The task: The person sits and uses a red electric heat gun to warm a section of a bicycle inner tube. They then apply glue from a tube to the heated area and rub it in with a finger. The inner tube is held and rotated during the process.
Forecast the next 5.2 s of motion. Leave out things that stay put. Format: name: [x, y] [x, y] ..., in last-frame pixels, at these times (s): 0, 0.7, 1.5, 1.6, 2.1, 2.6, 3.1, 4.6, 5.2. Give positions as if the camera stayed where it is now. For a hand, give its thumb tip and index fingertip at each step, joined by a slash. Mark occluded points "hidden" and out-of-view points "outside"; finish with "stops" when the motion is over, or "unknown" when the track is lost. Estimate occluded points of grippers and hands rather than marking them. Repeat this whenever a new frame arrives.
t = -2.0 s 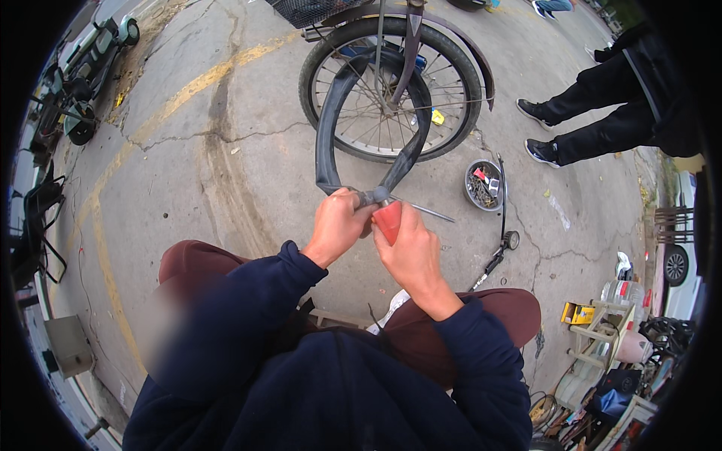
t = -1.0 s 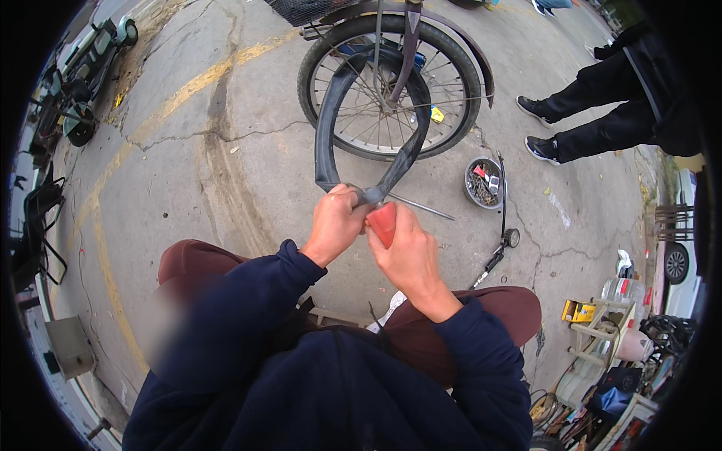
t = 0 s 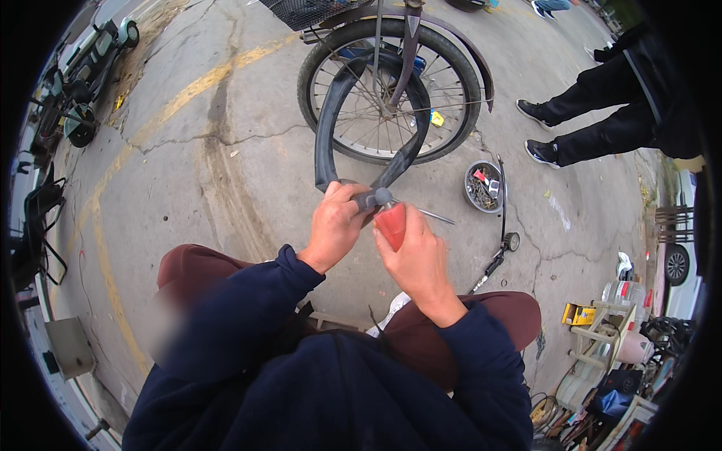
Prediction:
red corded electric tool: [391, 224] [387, 224] [395, 227] [394, 230] [395, 228] [398, 222] [394, 224] [393, 228] [384, 238]
left hand: [369, 211]/[373, 202] [368, 217]/[371, 211] [370, 211]/[372, 201] [370, 212]/[373, 201] [370, 213]/[372, 203] [368, 213]/[374, 205] [357, 215]/[363, 211] [356, 215]/[364, 209] [347, 225]/[365, 217]

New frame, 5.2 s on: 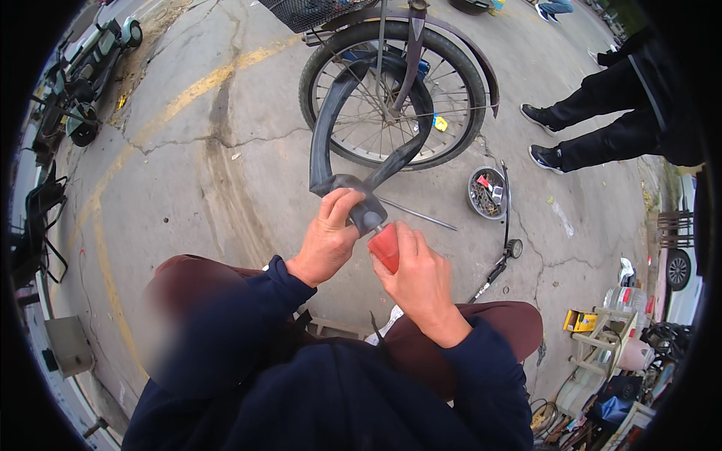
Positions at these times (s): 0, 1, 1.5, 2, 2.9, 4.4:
black bicycle inner tube: [365, 210] [360, 216] [350, 216] [356, 206] stops
red corded electric tool: [386, 247] [401, 222] [384, 230] [392, 231] [380, 241] [378, 234]
left hand: [348, 233]/[366, 225] [347, 218]/[339, 221] [338, 200]/[357, 210] [334, 195]/[360, 197] [339, 198]/[363, 204] [342, 201]/[364, 208]
right hand: [381, 252]/[402, 220] [393, 214]/[389, 210] [369, 232]/[381, 218] [376, 230]/[385, 222] [364, 242]/[374, 242] [361, 234]/[376, 233]

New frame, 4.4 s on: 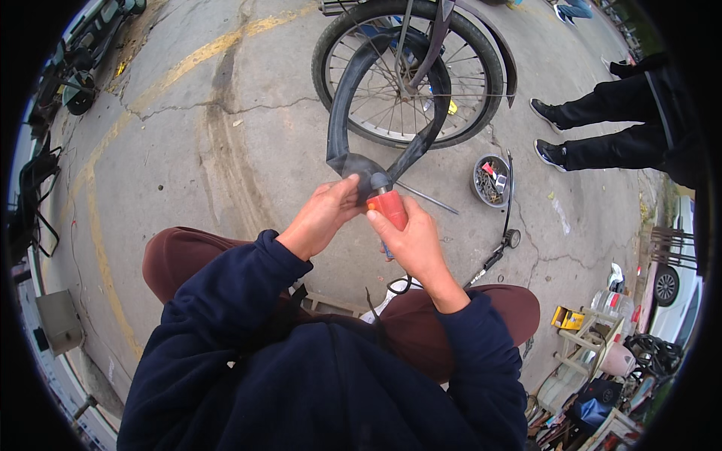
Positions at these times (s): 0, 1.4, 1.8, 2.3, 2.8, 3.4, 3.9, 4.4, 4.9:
red corded electric tool: [388, 211] [385, 219] [389, 219] [388, 217] [389, 216] [389, 215] [388, 216] [404, 210] [399, 212]

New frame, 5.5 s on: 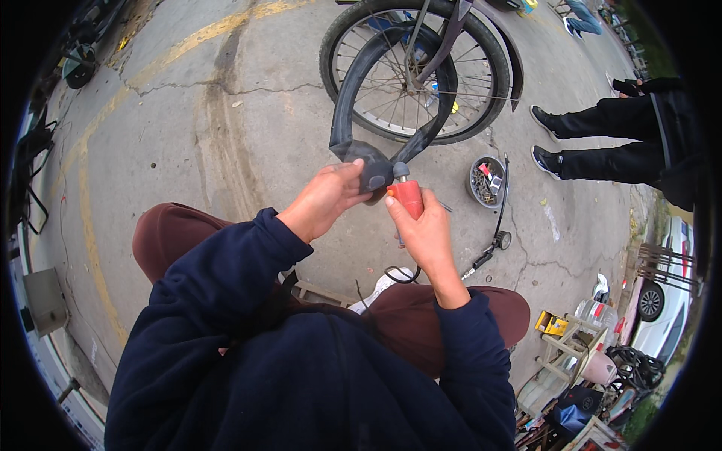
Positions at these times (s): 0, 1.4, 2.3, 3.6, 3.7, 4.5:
black bicycle inner tube: [375, 170] [349, 166] [339, 173] [317, 193] [315, 191] [389, 166]
red corded electric tool: [406, 200] [621, 335] [499, 272] [502, 271] [502, 271] hidden
red and white glue tube: [484, 169] [484, 169] [484, 169] hidden hidden [482, 129]
left hand: [359, 159]/[377, 168] [330, 148]/[349, 154] [323, 155]/[340, 160] [301, 178]/[318, 183] [299, 177]/[316, 181] [377, 134]/[384, 118]
right hand: [384, 203]/[400, 202] [639, 334]/[632, 326] [500, 272]/[504, 269] [470, 166]/[472, 164] [468, 166]/[470, 164] [510, 117]/[492, 115]

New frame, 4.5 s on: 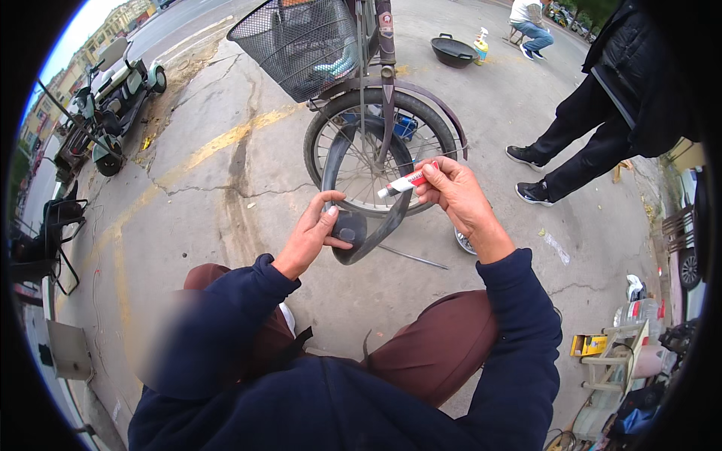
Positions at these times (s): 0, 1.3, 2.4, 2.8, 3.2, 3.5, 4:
red and white glue tube: [406, 183] [372, 210] [378, 212] [388, 211] [367, 220] [358, 223] [356, 224]
small glue tube cap: [382, 193] [342, 205] [339, 211] stops
left hand: [334, 208]/[342, 197] [346, 209]/[349, 207] [330, 202]/[347, 208] [328, 204]/[343, 212] [325, 202]/[341, 213] [328, 203]/[345, 211] [329, 203]/[347, 211]
right hand: [427, 165]/[417, 169] [400, 205]/[391, 203] [397, 209]/[383, 213] [413, 199]/[400, 203] [388, 209]/[383, 209] [378, 217]/[377, 213] [376, 218]/[374, 214]

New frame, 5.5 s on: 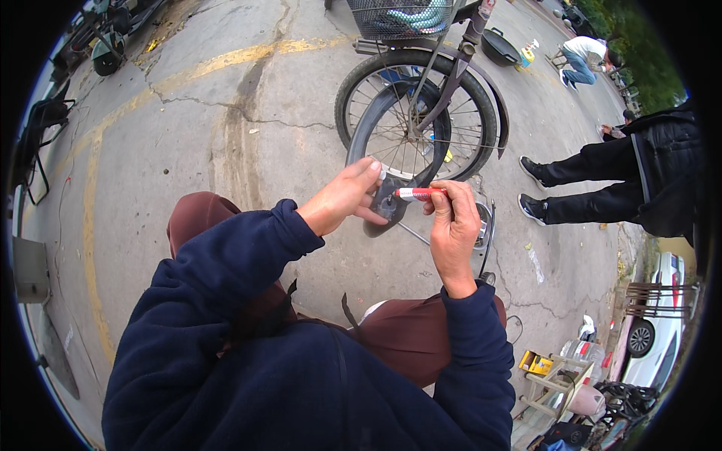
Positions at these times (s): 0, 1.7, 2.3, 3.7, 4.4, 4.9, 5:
black bicycle inner tube: [387, 204] [386, 204] [385, 201] [376, 200] [384, 202] [378, 187] [379, 187]
red and white glue tube: [417, 194] [414, 185] [420, 184] [485, 226] stops
left hand: [377, 162]/[387, 177] [374, 161]/[386, 177] [379, 162]/[384, 184] [362, 164]/[367, 178] [378, 184]/[384, 193] [362, 163]/[382, 172] [363, 163]/[384, 172]
right hand: [434, 191]/[432, 187] [433, 186]/[425, 178] [448, 180]/[429, 183] [462, 201]/[443, 207] [407, 180]/[390, 181] [434, 185]/[430, 194] [438, 186]/[430, 202]

